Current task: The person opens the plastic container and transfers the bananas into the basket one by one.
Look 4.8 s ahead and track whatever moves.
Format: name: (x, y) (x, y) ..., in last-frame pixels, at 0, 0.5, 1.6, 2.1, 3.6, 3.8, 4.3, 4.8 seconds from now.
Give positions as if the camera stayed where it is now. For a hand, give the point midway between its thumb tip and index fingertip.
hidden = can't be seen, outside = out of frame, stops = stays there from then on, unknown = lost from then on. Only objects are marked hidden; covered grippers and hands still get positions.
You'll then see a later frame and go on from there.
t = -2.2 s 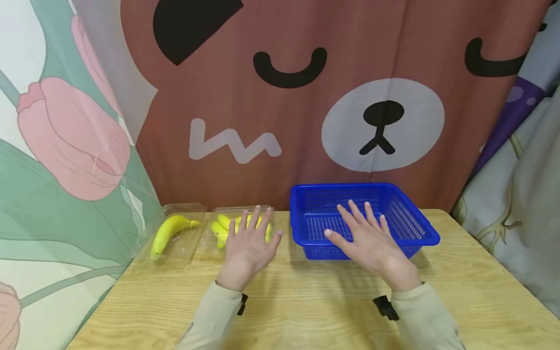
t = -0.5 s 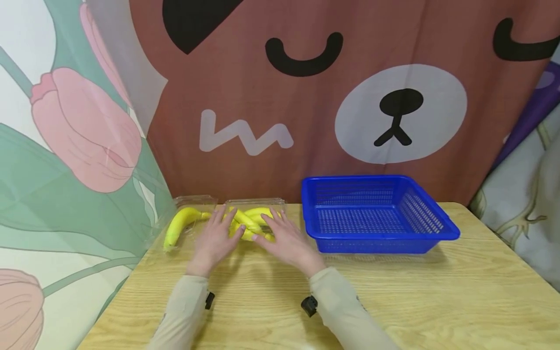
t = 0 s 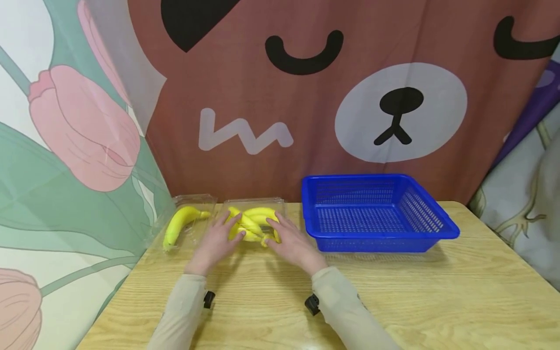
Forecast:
clear plastic clamshell container: (253, 223) (254, 229) (257, 235) (258, 233) stops
yellow banana pair: (247, 226) (249, 234) (249, 240) (248, 240) (250, 232) (251, 230) (245, 240) (244, 238)
yellow banana pair: (262, 216) (265, 222) (267, 228) (266, 227) (267, 222) (269, 220) (266, 229) (266, 227)
left hand: (244, 223) (244, 234) (241, 239) (237, 237) (230, 226) (233, 223) (227, 233) (228, 229)
right hand: (268, 230) (275, 240) (276, 243) (280, 236) (279, 231) (280, 228) (280, 224) (285, 218)

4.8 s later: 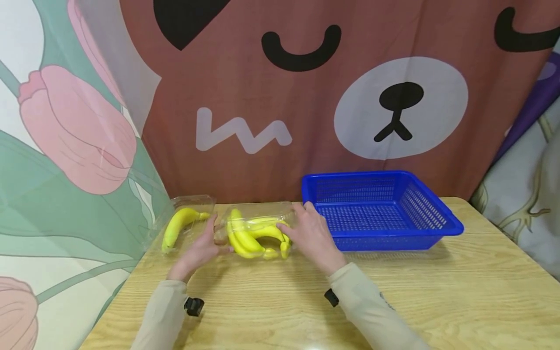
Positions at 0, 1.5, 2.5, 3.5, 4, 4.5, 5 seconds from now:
clear plastic clamshell container: (260, 230) (261, 210) stops
yellow banana pair: (244, 239) (245, 237) (244, 235) (259, 215) (294, 202) (342, 202) (375, 204)
right hand: (285, 218) (267, 219) (244, 232) (263, 212) (299, 199) (349, 200) (380, 202)

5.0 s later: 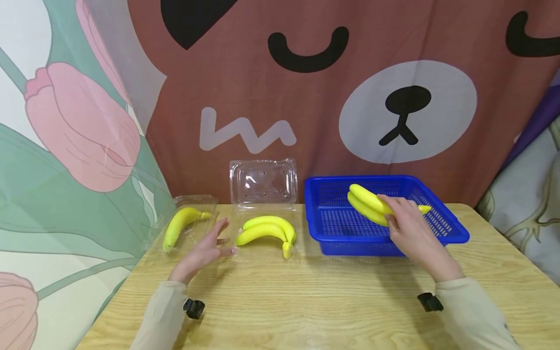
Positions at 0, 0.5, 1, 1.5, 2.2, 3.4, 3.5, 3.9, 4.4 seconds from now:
yellow banana pair: (379, 209) (382, 208) (371, 229) stops
right hand: (385, 207) (388, 207) (389, 206) (369, 207) (299, 214) (270, 226) stops

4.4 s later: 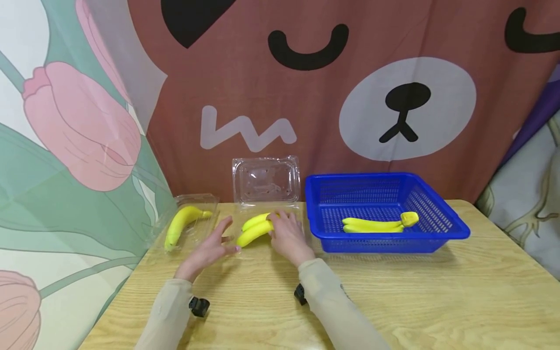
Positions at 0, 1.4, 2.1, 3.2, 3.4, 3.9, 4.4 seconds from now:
yellow banana pair: (264, 225) (309, 195) (362, 197) (352, 208) stops
left hand: (238, 232) (238, 232) (239, 232) (239, 231) (239, 231) (240, 232) (224, 217)
right hand: (271, 226) (319, 198) (374, 200) (370, 200) (369, 200) (359, 200) (328, 202)

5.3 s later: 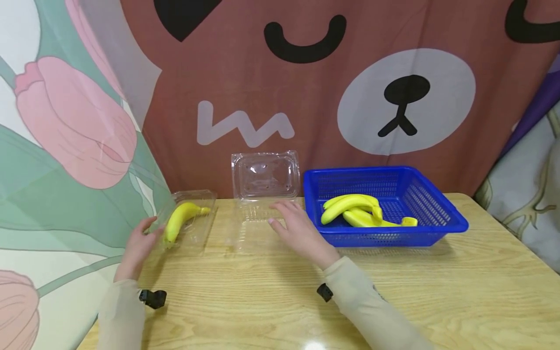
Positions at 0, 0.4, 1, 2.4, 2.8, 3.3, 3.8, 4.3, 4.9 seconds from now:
clear plastic clamshell container: (186, 221) (191, 225) (195, 227) (197, 209) (221, 204) (263, 201) (304, 204) (330, 210) (355, 223)
large yellow banana bunch: (179, 217) (184, 221) (190, 223) (187, 208) (212, 203) (253, 203) (293, 210) (316, 217) (337, 232)
left hand: (160, 221) (165, 227) (171, 229) (165, 214) (190, 203) (229, 198) (270, 205) (297, 209) (318, 226)
right hand: (271, 214) (256, 219) (225, 233) (219, 222) (247, 209) (296, 199) (344, 197) (369, 196) (391, 212)

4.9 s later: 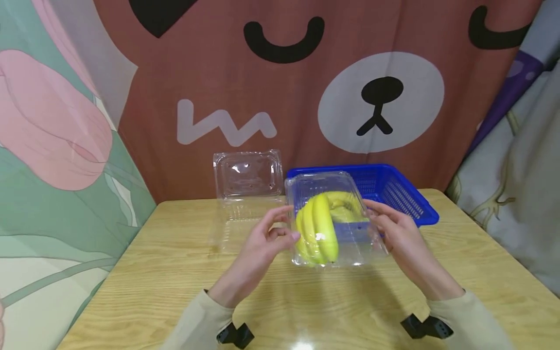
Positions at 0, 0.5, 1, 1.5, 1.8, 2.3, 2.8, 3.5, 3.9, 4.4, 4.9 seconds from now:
clear plastic clamshell container: (334, 219) (347, 254) (357, 288) (356, 296) (354, 294) (350, 289) (345, 288) stops
large yellow banana bunch: (318, 227) (330, 264) (338, 294) (339, 301) (338, 300) (334, 295) (333, 294) (334, 294) (334, 294) (332, 290) (332, 289)
left hand: (299, 222) (305, 239) (314, 268) (319, 276) (319, 276) (316, 272) (304, 269) (310, 280) (310, 281) stops
right hand: (368, 207) (385, 238) (393, 270) (389, 281) (386, 282) (385, 277) (362, 290) (342, 307) (344, 309) (344, 306) (340, 306)

